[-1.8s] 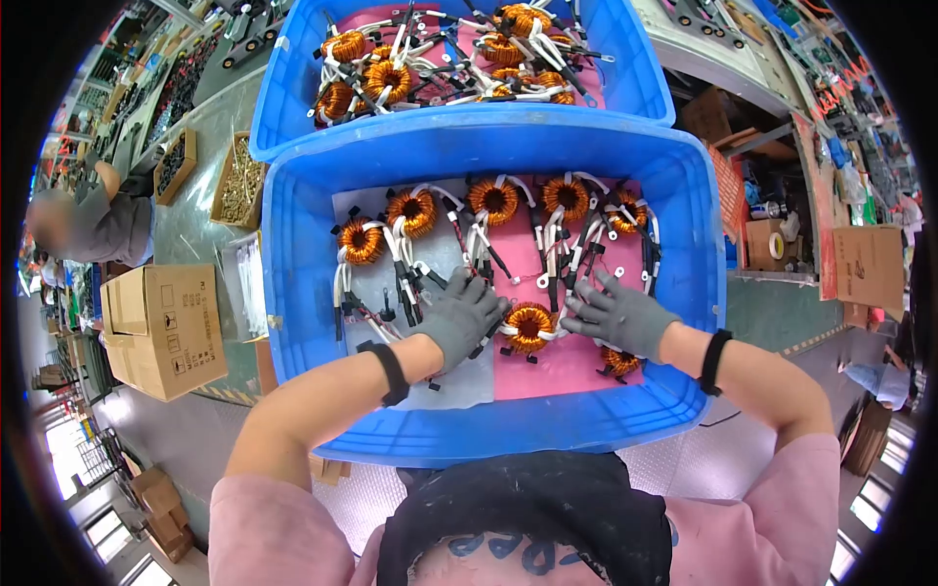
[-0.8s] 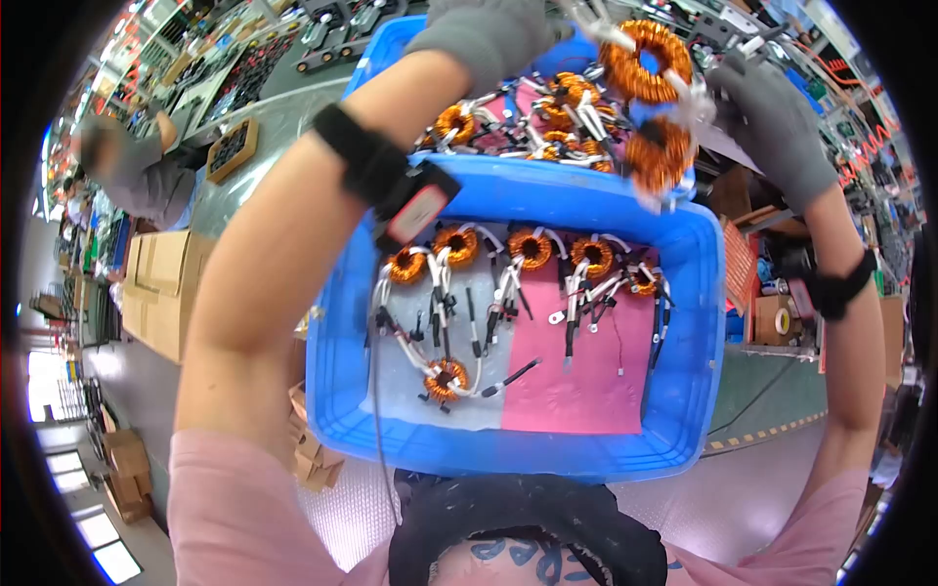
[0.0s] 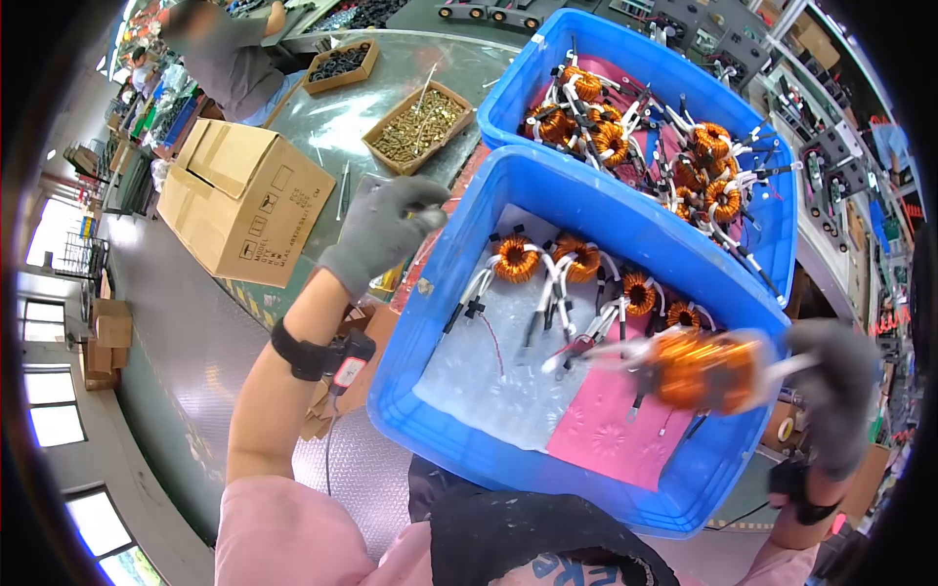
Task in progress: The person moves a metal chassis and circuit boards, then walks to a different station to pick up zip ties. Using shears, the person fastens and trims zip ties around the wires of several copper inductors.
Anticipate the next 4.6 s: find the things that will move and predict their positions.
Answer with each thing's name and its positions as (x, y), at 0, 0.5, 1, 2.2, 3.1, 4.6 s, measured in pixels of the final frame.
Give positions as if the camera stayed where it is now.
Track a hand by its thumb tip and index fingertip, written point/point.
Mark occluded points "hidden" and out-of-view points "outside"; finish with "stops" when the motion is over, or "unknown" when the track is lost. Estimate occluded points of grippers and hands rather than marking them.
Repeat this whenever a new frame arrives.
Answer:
copper toroidal inductor with leads: (516, 259) (516, 259) (519, 261) (515, 302) stops
copper toroidal inductor with leads: (577, 259) (577, 259) (578, 255) (575, 303) stops
copper toroidal inductor with leads: (636, 294) (636, 294) (638, 295) (620, 359) stops
copper toroidal inductor with leads: (683, 319) (683, 319) (695, 317) (607, 429) (607, 429) (629, 429)
copper toroidal inductor with leads: (718, 356) (718, 356) (718, 356) (666, 385) stops
copper toroidal inductor with leads: (703, 371) (708, 185) stops
bunch of white zip ties: hidden (392, 228) (392, 228) (374, 228) (298, 182) (651, 327)
left hand: (444, 221)/(442, 198) (546, 318)/(565, 313) (567, 307)/(588, 303) (389, 193)/(384, 180) (297, 169)/(303, 168) (662, 346)/(647, 339)
right hand: (796, 374)/(799, 345) (710, 323)/(701, 294) (680, 358)/(672, 353) (603, 379)/(612, 331) (635, 376)/(648, 337) (702, 439)/(702, 428)

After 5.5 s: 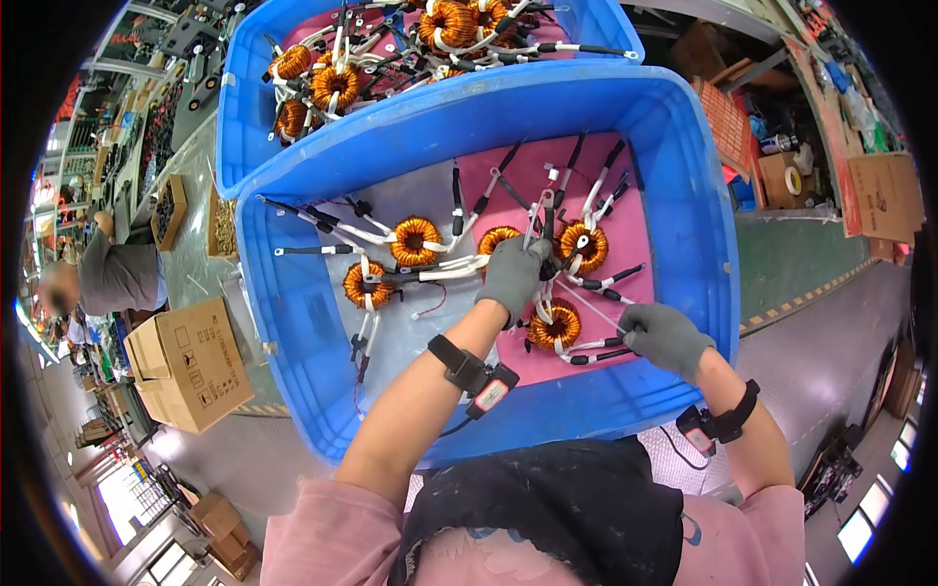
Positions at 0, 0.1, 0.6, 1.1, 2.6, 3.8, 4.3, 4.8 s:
bunch of white zip ties: (531, 234) (529, 234) (555, 259) (540, 253) (547, 252) hidden (619, 174) (613, 168)
white zip tie: (591, 306) (586, 306) (586, 311) (571, 288) hidden hidden hidden hidden
white zip tie: hidden hidden hidden hidden hidden (683, 230) (641, 241) (613, 248)
left hand: (543, 245)/(546, 256) (542, 243)/(546, 255) (562, 284)/(556, 270) (555, 280)/(551, 259) (569, 276)/(568, 279) (611, 208)/(607, 194) (622, 190)/(610, 192) (618, 185)/(602, 199)
right hand: (631, 338)/(626, 336) (627, 335)/(622, 334) (610, 341)/(607, 336) (585, 313)/(582, 306) (579, 279)/(576, 272) (684, 270)/(672, 254) (645, 290)/(636, 286) (619, 283)/(615, 280)

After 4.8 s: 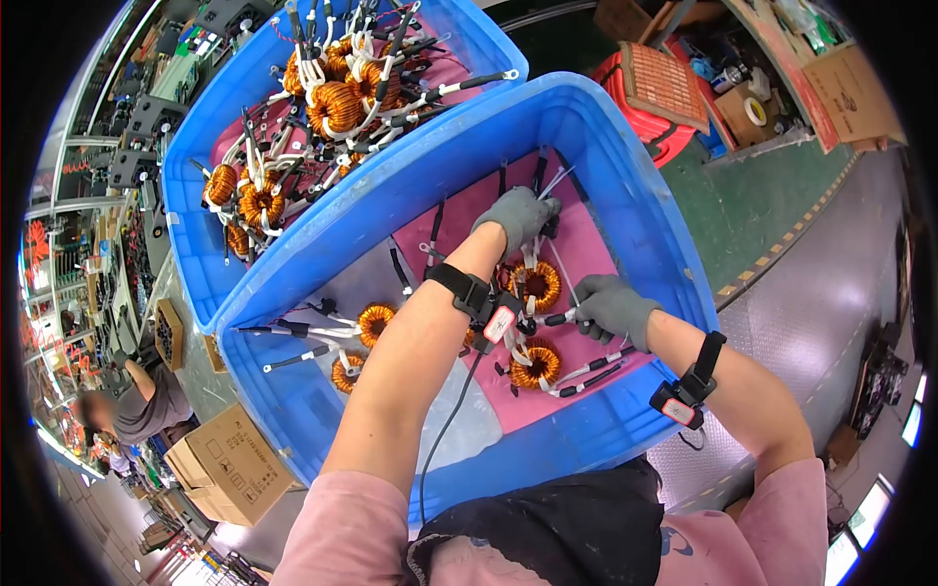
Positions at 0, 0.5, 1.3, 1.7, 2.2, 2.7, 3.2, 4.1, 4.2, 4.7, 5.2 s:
bunch of white zip ties: (545, 192) (546, 204) (543, 197) (544, 199) (520, 195) (537, 206) (536, 204) (252, 278) (236, 302) (249, 364) (253, 385)
white zip tie: (566, 280) (566, 275) (570, 285) (551, 259) (556, 242) (560, 222) (574, 217) (599, 207) stops
left hand: (555, 209)/(544, 228) (553, 245)/(548, 226) (550, 241)/(547, 229) (556, 236)/(548, 228) (541, 219)/(541, 227) (553, 234)/(543, 243) (556, 241)/(550, 240) (234, 244)/(287, 245) (223, 272)/(268, 274) (221, 343)/(235, 343) (249, 368)/(274, 367)
right hand: (580, 314)/(577, 311) (573, 296)/(569, 286) (561, 270)/(559, 275) (547, 258)/(551, 255) (564, 249)/(563, 239) (567, 229)/(557, 213) (567, 237)/(564, 235) (384, 304)/(392, 304) (361, 330)/(371, 331) (324, 374)/(331, 359) (428, 359)/(426, 348)

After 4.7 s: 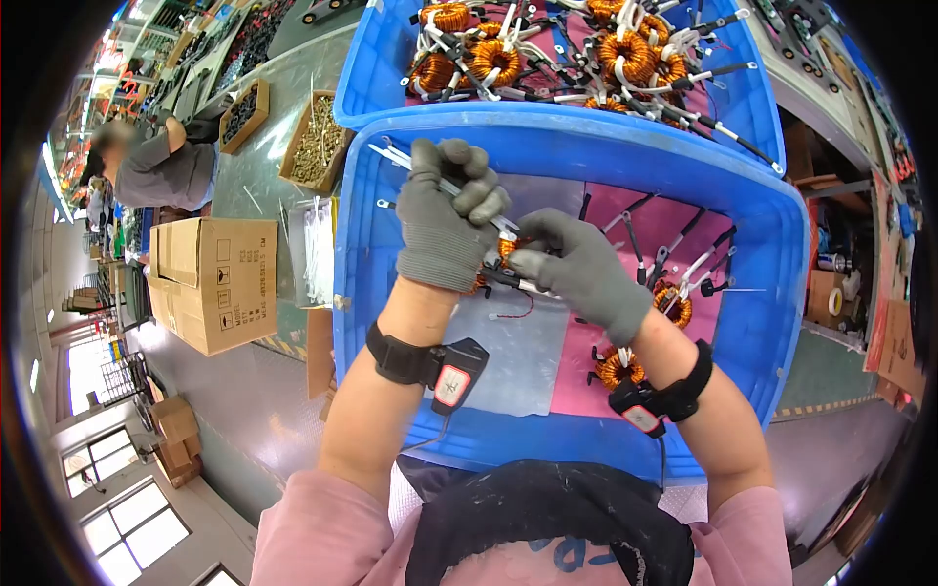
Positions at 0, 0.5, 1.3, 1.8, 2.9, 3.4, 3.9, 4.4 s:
copper toroidal inductor with leads: (602, 288) (602, 288) (618, 344) (619, 348) (617, 360) (620, 361) (623, 365) (628, 360)
bunch of white zip ties: (440, 185) (379, 210) (651, 251) (640, 245) hidden hidden (666, 291) (649, 296)
white zip tie: hidden hidden (728, 273) (670, 338) (673, 308) (680, 307) (691, 303) hidden
left hand: (416, 139)/(454, 151) (394, 190)/(421, 210) (668, 275)/(668, 278) (657, 257)/(660, 274) (674, 312)/(679, 320) (673, 314)/(679, 319) (676, 316)/(677, 301) (663, 322)/(655, 310)
right hand: (519, 257)/(523, 247) (554, 307)/(552, 296) (715, 329)/(705, 322) (683, 385)/(669, 376) (684, 303)/(680, 286) (691, 305)/(683, 294) (691, 314)/(687, 316) (718, 309)/(724, 297)

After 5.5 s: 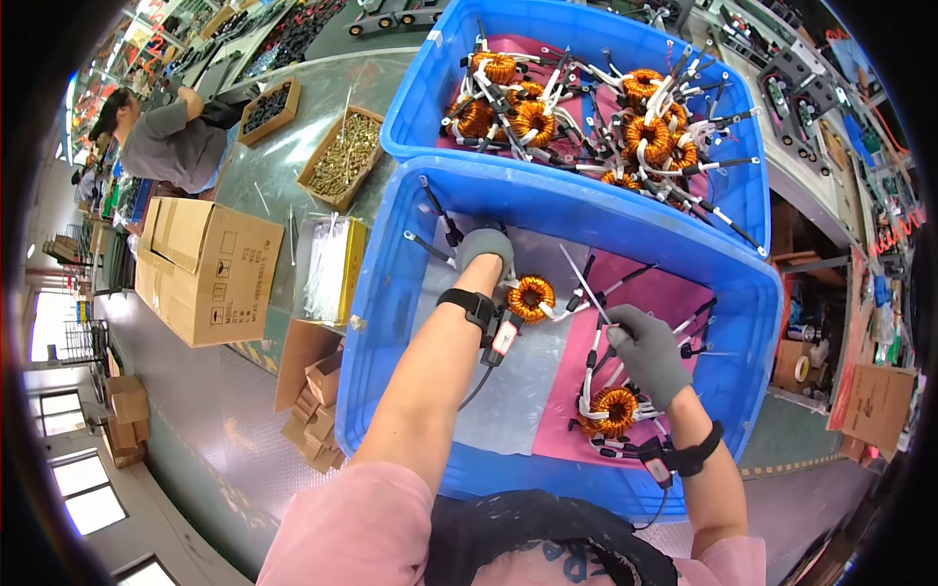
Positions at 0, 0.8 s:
white zip tie: (585, 284) (531, 311)
right hand: (615, 331)/(611, 320) (563, 339)/(555, 337)

